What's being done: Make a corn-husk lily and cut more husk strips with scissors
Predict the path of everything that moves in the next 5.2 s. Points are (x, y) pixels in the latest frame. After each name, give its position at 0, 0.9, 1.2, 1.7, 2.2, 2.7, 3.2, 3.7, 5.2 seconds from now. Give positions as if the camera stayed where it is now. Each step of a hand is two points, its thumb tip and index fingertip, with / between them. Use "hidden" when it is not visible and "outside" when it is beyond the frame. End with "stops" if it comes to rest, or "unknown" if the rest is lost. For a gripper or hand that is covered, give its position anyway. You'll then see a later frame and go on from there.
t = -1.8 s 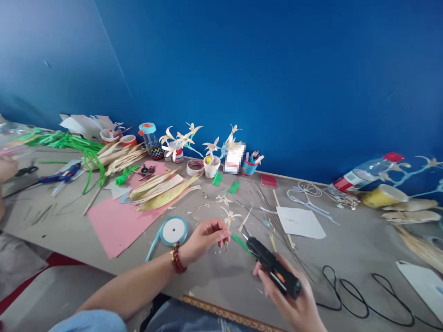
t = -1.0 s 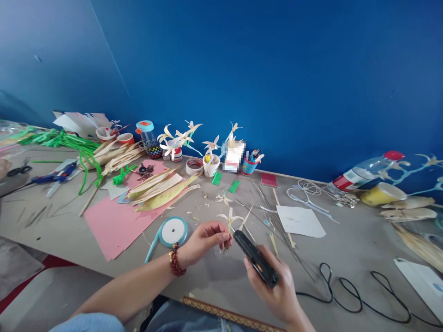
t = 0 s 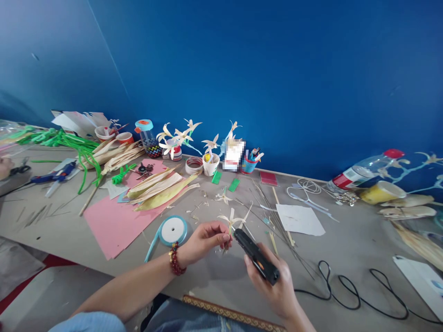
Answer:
black hot glue gun: (255, 255) (255, 256) (254, 256) (253, 258) (294, 244) (314, 245) (311, 244) (315, 248) (315, 248)
green ribbon strip: (244, 243) (244, 243) (244, 243) (244, 243) (244, 243) (244, 243) (244, 243) (239, 242) (235, 236)
right hand: (247, 258)/(252, 264) (247, 259)/(250, 263) (247, 259)/(247, 259) (246, 260)/(248, 264) (286, 247)/(291, 248) (319, 256)/(321, 248) (298, 251)/(296, 241) (245, 243)/(240, 241) (232, 223)/(235, 230)

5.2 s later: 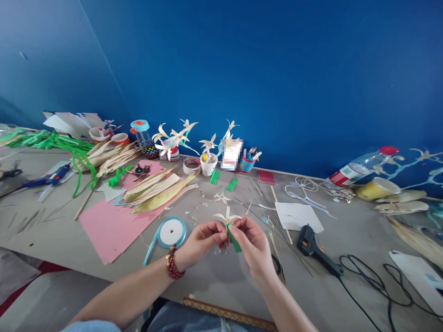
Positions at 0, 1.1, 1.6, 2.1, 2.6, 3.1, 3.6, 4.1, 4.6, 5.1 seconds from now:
green ribbon strip: (234, 239) (229, 231) (229, 231) hidden hidden hidden hidden hidden (229, 228) (234, 232)
right hand: (230, 224)/(234, 231) (230, 228)/(230, 231) (234, 230)/(235, 231) (231, 230)/(231, 234) (230, 231)/(229, 235) (230, 231)/(231, 240) (231, 231)/(230, 238) (231, 232)/(229, 237) (232, 230)/(229, 228) (230, 232)/(230, 231)

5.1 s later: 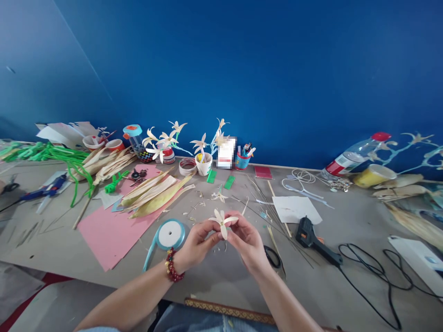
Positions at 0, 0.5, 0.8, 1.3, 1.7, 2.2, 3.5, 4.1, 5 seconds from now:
corn-husk lily: (222, 222) (217, 220) (216, 222) (215, 221) (215, 223) (215, 223) (213, 225) stops
left hand: (222, 233)/(224, 237) (217, 226)/(217, 225) (218, 227)/(219, 225) (217, 228)/(217, 225) (218, 229)/(217, 225) (217, 229)/(216, 225) (215, 230)/(214, 223) (215, 231)/(212, 226) (215, 232)/(212, 227)
right hand: (225, 230)/(225, 229) (224, 229)/(227, 226) (224, 231)/(228, 228) (223, 232)/(224, 231) (224, 231)/(223, 233) (222, 232)/(221, 234) stops

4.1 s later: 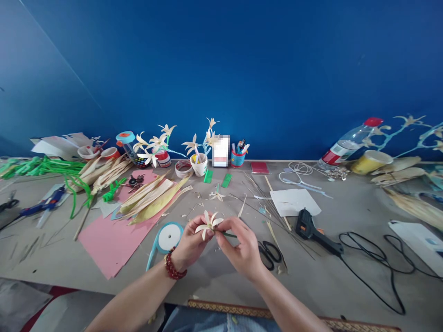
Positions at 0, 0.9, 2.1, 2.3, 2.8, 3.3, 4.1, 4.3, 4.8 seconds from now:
corn-husk lily: (208, 226) (207, 226) (205, 225) (205, 225) (202, 233) (204, 240) (205, 233) (206, 233) (207, 230)
green ribbon strip: (227, 234) (227, 235) (226, 235) (227, 239) (222, 246) (221, 257) (222, 261) (222, 262) (218, 255)
left hand: (212, 231)/(209, 226) (211, 233)/(209, 227) (212, 232)/(207, 230) (212, 231)/(208, 228) (210, 237)/(209, 240) (210, 246)/(209, 247) (211, 241)/(211, 241) (211, 241)/(210, 242) (212, 237)/(213, 238)
right hand: (219, 232)/(218, 234) (217, 232)/(217, 236) (216, 232)/(216, 237) (218, 234)/(216, 237) (223, 233)/(219, 243) (218, 247)/(219, 250) (219, 239)/(221, 248) (217, 242)/(222, 248) (219, 239)/(220, 243)

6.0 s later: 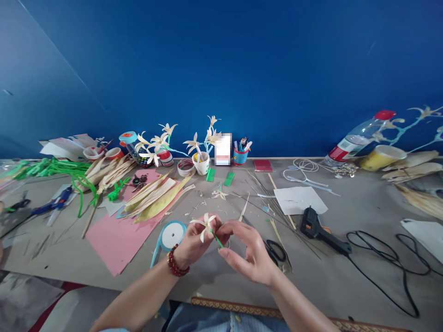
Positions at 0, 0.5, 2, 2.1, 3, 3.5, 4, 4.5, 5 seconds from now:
green ribbon strip: (219, 243) (227, 237) (229, 239) (229, 238) (230, 241) (230, 236) (229, 233) (230, 241) (226, 231)
right hand: (221, 249)/(218, 240) (221, 237)/(219, 239) (217, 236)/(219, 243) (217, 236)/(219, 243) (221, 234)/(219, 239) (219, 234)/(219, 239) (218, 233)/(221, 238) (223, 236)/(217, 237) (219, 234)/(221, 238)

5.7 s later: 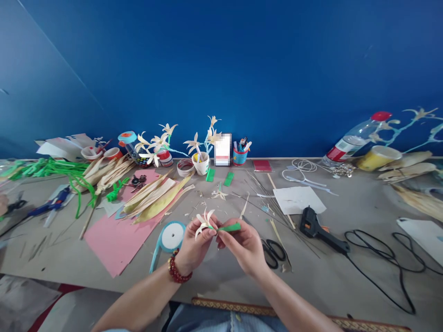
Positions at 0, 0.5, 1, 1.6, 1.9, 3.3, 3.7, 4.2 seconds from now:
green ribbon strip: (230, 228) (232, 226) (232, 230) (230, 226) (232, 237) (229, 233) (228, 226) (225, 225)

